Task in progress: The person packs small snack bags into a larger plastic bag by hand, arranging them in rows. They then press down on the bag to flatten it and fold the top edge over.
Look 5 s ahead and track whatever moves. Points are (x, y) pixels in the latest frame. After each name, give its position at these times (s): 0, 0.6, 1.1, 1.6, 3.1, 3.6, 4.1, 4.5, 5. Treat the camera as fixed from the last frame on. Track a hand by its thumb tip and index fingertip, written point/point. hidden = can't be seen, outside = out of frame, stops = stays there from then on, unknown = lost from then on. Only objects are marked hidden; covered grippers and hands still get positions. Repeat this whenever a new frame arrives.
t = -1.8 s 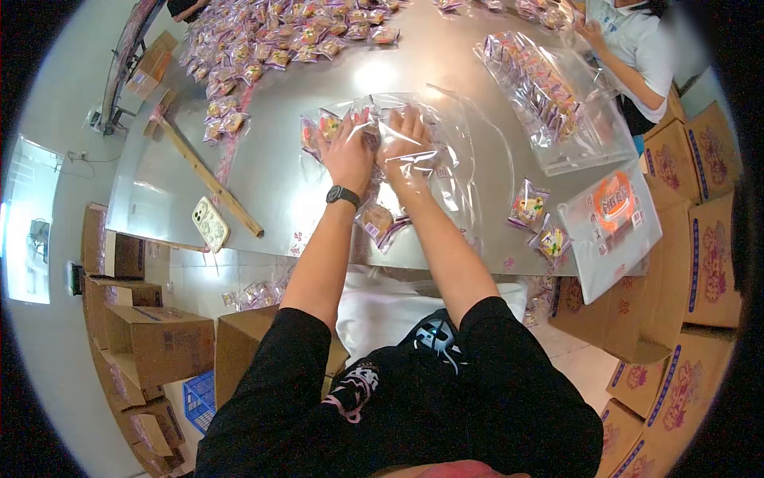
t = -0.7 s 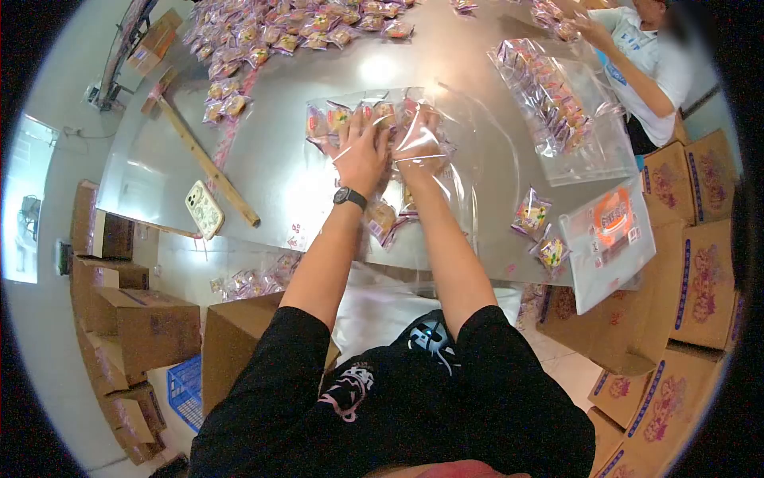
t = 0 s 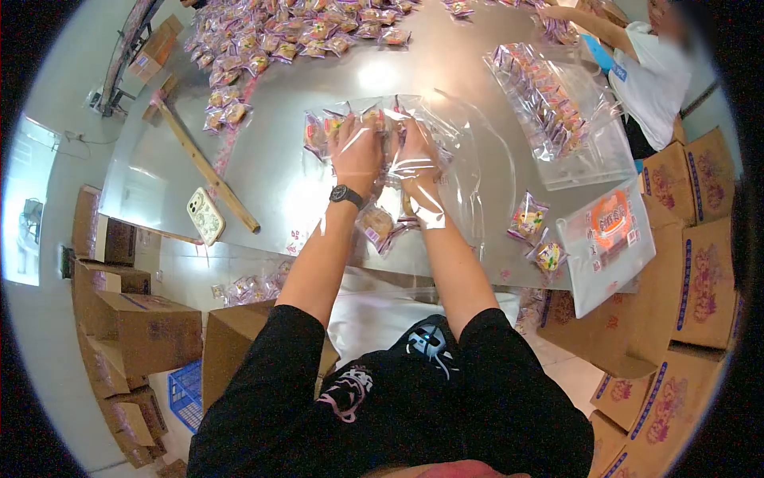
row of purple-edged snack packets: (375, 131) (372, 131) (368, 128) (361, 131) (365, 129) (355, 129) (357, 129) (366, 129) (363, 126)
snack packet with yellow-green label: (408, 207) (408, 207) (408, 207) (408, 207) (408, 207) (408, 207) (432, 174) (431, 136) (435, 140)
left hand: (379, 136)/(377, 119) (378, 134)/(365, 122) (386, 141)/(387, 114) (388, 140)/(388, 116) (385, 138)/(388, 119) (404, 139)/(398, 118) (397, 136)/(392, 118) (414, 134)/(400, 111) (403, 135)/(402, 120)
right hand: (394, 134)/(404, 118) (394, 134)/(399, 111) (397, 142)/(392, 113) (412, 169)/(436, 154) (416, 138)/(427, 124) (408, 148)/(416, 122) (420, 184)/(449, 162) (423, 151)/(445, 133) (428, 144)/(451, 145)

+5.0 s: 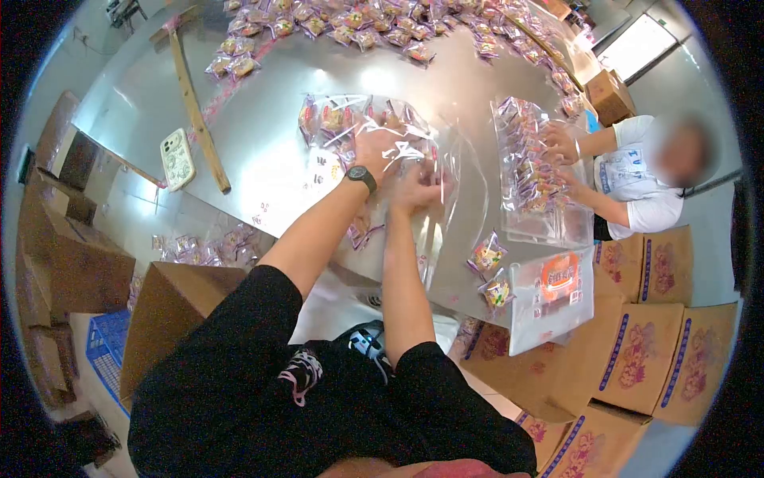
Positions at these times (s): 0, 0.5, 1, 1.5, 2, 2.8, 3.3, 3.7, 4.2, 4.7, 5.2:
large clear plastic bag: (374, 182) (370, 179) (378, 182) (373, 191) (373, 198) (362, 199) (361, 190) (364, 189) (357, 192) stops
snack packet with yellow-green label: (429, 160) (420, 137) hidden hidden hidden hidden hidden hidden hidden hidden hidden
left hand: (399, 145)/(402, 132) (403, 148)/(407, 123) (419, 148)/(420, 122) (427, 149)/(423, 124) (419, 156)/(416, 136) (364, 209)/(342, 174) (357, 148)/(329, 125) (347, 140)/(344, 122) (321, 142)/(307, 136) (323, 140)/(316, 140) (351, 148)/(348, 126)
right hand: (420, 162)/(439, 169) (405, 163)/(430, 142) (407, 205)/(422, 186) (454, 205)/(458, 200) (449, 213)/(457, 205) (376, 195)/(403, 176) (386, 154)/(411, 147) (387, 152)/(402, 155) (382, 155)/(413, 146) (380, 153)/(398, 153) (375, 150)/(405, 140)

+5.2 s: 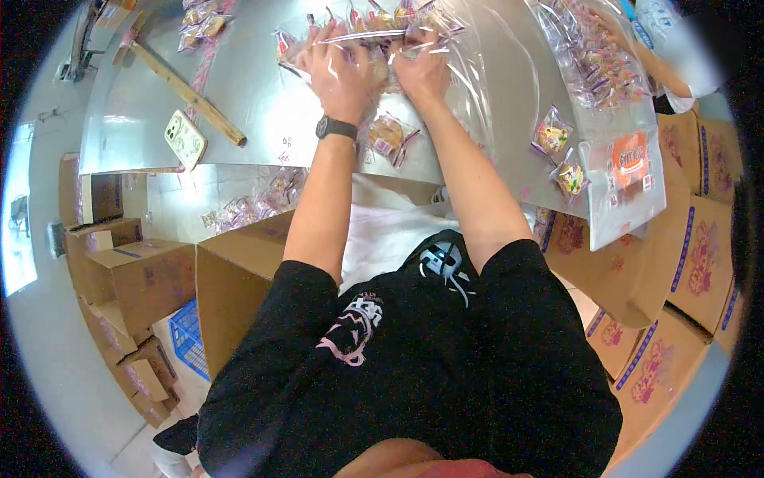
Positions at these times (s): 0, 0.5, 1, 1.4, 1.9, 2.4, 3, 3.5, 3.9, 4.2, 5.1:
large clear plastic bag: (384, 98) (387, 92) (383, 91) (386, 84) (386, 93) (384, 95) (381, 87) (378, 88) (377, 84) stops
row of purple-edged snack packets: (370, 31) (373, 31) (373, 31) (373, 29) (362, 30) (360, 30) (352, 29) (352, 28) (350, 27) (355, 27) (356, 28)
snack packet with brown pastry: (388, 136) (388, 136) (388, 136) (388, 136) (392, 138) (417, 68) (388, 26) hidden hidden hidden hidden
left hand: (357, 46)/(344, 25) (387, 39)/(375, 19) (396, 46)/(385, 16) (395, 47)/(386, 18) (376, 46)/(365, 19) (381, 50)/(361, 15) (358, 42)/(351, 29) (356, 40)/(346, 25) (358, 37)/(348, 22) (353, 38)/(345, 26) (349, 30)/(339, 18)
right hand: (387, 42)/(419, 23) (388, 39)/(426, 26) (425, 33)/(453, 39) (435, 21)/(451, 22) (388, 119)/(408, 92) (388, 73)/(431, 51) (363, 35)/(391, 10) (368, 32)/(380, 6) (368, 32)/(369, 10) (375, 26)/(377, 6) (369, 37)/(360, 11)

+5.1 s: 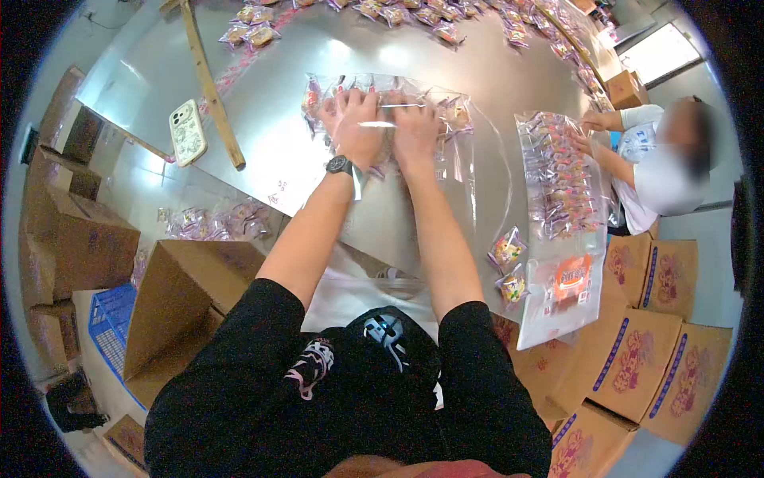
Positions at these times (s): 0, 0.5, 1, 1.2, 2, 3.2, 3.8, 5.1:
large clear plastic bag: (382, 165) (386, 160) (388, 162) (388, 160) (387, 171) (381, 180) (370, 170) (375, 176)
left hand: (378, 110)/(375, 95) (396, 120)/(395, 92) (415, 122)/(421, 100) (428, 130)/(439, 105) (450, 127)/(448, 112) (390, 159)/(381, 122) (359, 137)/(348, 116) (376, 138)/(377, 111)
right hand: (388, 120)/(392, 94) (419, 142)/(442, 124) (422, 131)/(448, 112) (421, 131)/(449, 114) (421, 170)/(461, 154) (402, 134)/(397, 108) (399, 132)/(403, 116) (417, 157)/(431, 144)

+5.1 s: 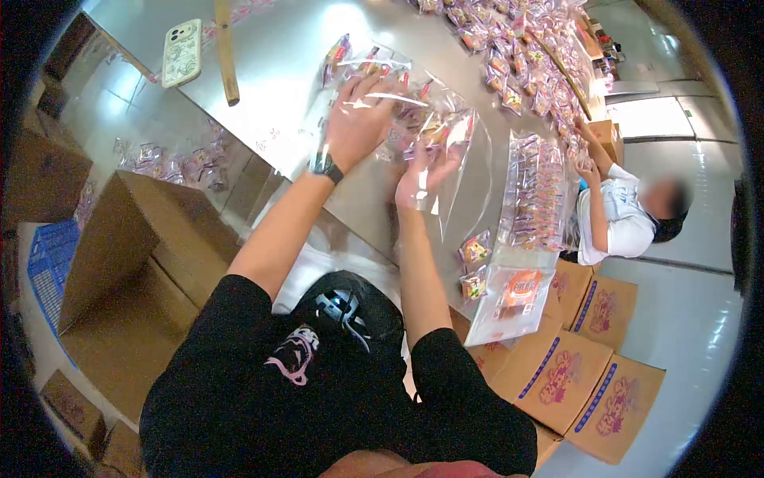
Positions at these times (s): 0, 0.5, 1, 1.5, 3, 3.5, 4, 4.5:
left hand: (390, 112)/(401, 87) (407, 104)/(417, 83) (405, 101)/(407, 81) (418, 108)/(429, 82) (391, 92)/(407, 67) (393, 95)/(405, 66) (371, 118)/(378, 89) (363, 126)/(360, 99)
right hand: (423, 142)/(438, 134) (422, 113)/(446, 104) (421, 116)/(448, 103) (415, 125)/(437, 91) (411, 105)/(424, 82) (410, 104)/(426, 81) (379, 101)/(396, 71) (364, 83)/(377, 61)

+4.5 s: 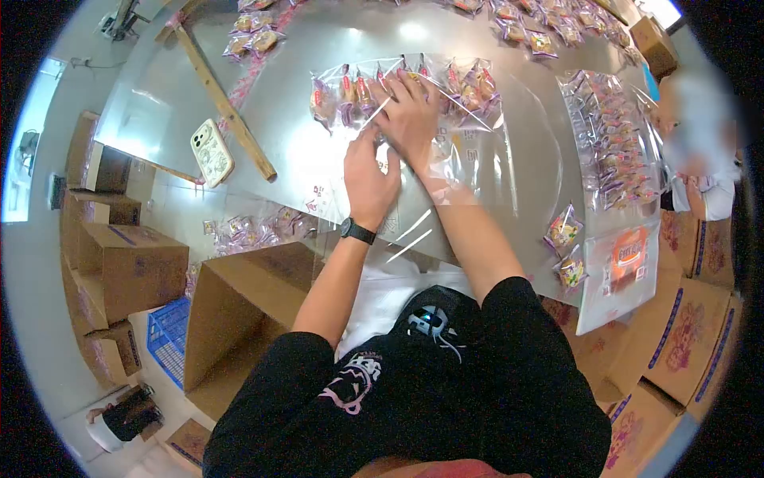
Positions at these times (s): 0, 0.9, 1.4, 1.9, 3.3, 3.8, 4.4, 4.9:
left hand: (391, 151)/(375, 127) (463, 117)/(473, 84) (464, 106)/(466, 81) (466, 168)/(471, 134) (421, 156)/(407, 129) (422, 154)/(410, 131) (421, 158)/(412, 134) (414, 147)/(403, 121)
right hand: (374, 108)/(372, 83) (459, 156)/(487, 124) (444, 170)/(470, 134) (461, 304)/(458, 296) (472, 25)/(507, 5) outside outside outside

